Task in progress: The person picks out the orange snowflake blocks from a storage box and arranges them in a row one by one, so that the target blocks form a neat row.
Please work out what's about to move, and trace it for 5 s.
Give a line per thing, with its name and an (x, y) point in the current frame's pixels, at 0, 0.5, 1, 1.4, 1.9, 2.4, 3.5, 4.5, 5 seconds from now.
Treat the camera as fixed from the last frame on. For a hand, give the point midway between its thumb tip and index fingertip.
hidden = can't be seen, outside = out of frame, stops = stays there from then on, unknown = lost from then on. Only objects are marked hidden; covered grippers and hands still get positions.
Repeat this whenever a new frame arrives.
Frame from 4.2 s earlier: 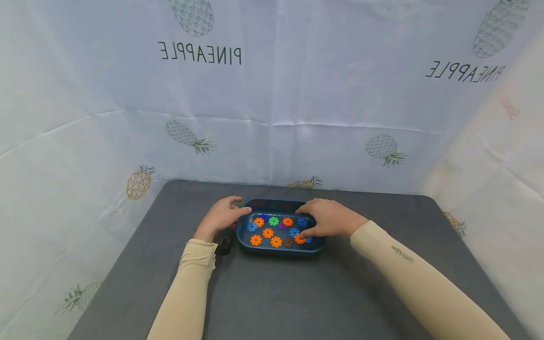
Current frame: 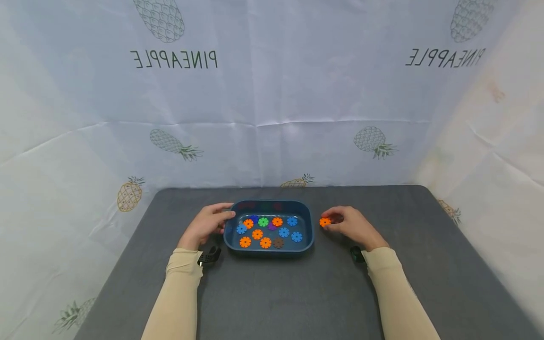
right hand: (325, 224) (325, 227) (324, 228) (324, 228) (314, 214) (285, 208) (271, 224) (273, 220) (274, 220)

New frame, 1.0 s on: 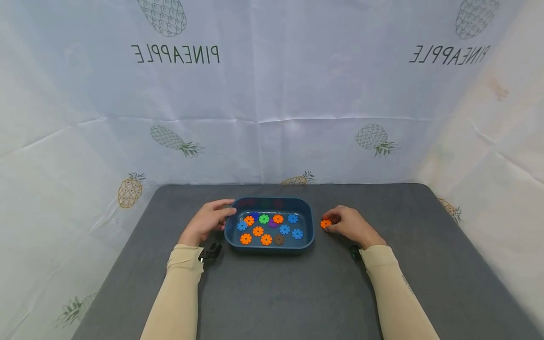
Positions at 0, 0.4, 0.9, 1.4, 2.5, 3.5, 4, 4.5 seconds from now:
orange snowflake block: (278, 219) (278, 219) (278, 219) (278, 219) hidden (275, 212) (279, 213) (295, 212)
right hand: (325, 226) (325, 226) (315, 211) (286, 206) (272, 222) (274, 217) (275, 217) (292, 216)

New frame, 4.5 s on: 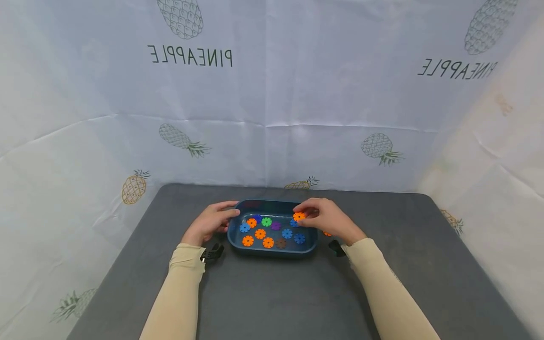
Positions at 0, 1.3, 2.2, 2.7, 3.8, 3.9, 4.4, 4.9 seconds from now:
orange snowflake block: (299, 216) (342, 227) (339, 229) stops
right hand: (297, 220) (339, 231) (337, 233) (336, 226) (272, 229) (268, 233) (260, 246) (261, 246)

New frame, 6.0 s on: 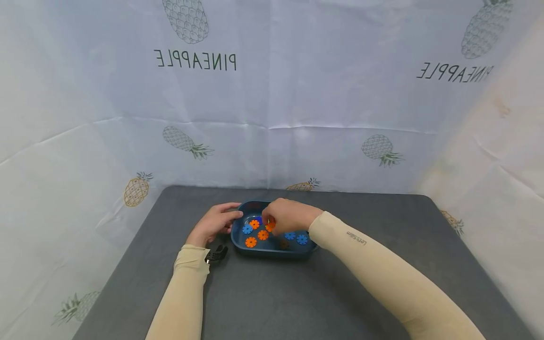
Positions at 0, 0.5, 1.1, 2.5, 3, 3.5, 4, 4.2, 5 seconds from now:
orange snowflake block: (270, 226) (280, 225) (317, 220) (352, 230) stops
right hand: (268, 234) (277, 231) (316, 224) (351, 235) (351, 234) (352, 231) (335, 222) (324, 217) (271, 222)

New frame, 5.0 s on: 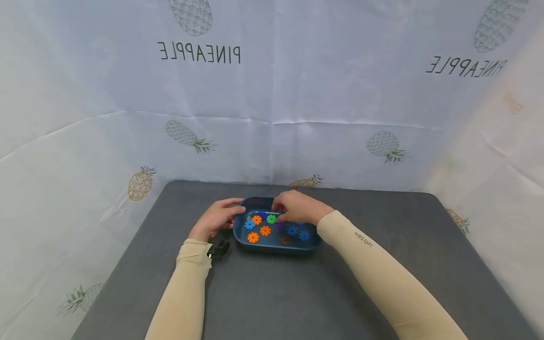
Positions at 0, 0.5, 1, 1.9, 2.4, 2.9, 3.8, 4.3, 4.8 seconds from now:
orange snowflake block: (265, 230) (265, 230) (263, 231) (264, 222) (266, 216) (287, 207) (346, 216) (366, 226) (367, 228)
right hand: (274, 219) (261, 233) (259, 236) (261, 229) (261, 224) (284, 210) (345, 219) (365, 228) (365, 232)

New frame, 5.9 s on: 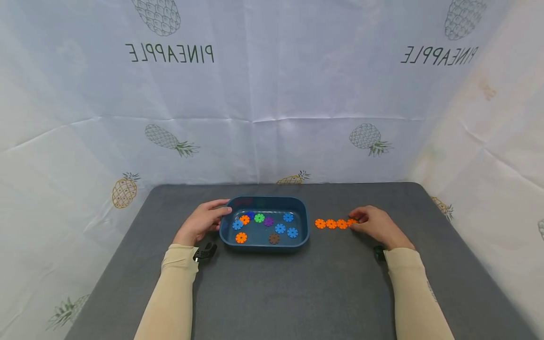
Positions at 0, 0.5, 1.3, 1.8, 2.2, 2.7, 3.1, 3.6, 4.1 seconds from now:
orange snowflake block: (241, 238) (241, 238) (241, 238) (241, 238) (241, 238) (240, 238) (240, 238) (242, 229) (249, 219)
right hand: (352, 224) (353, 221) (306, 204) (259, 212) (243, 230) (234, 243) (234, 243) (237, 234) (244, 226)

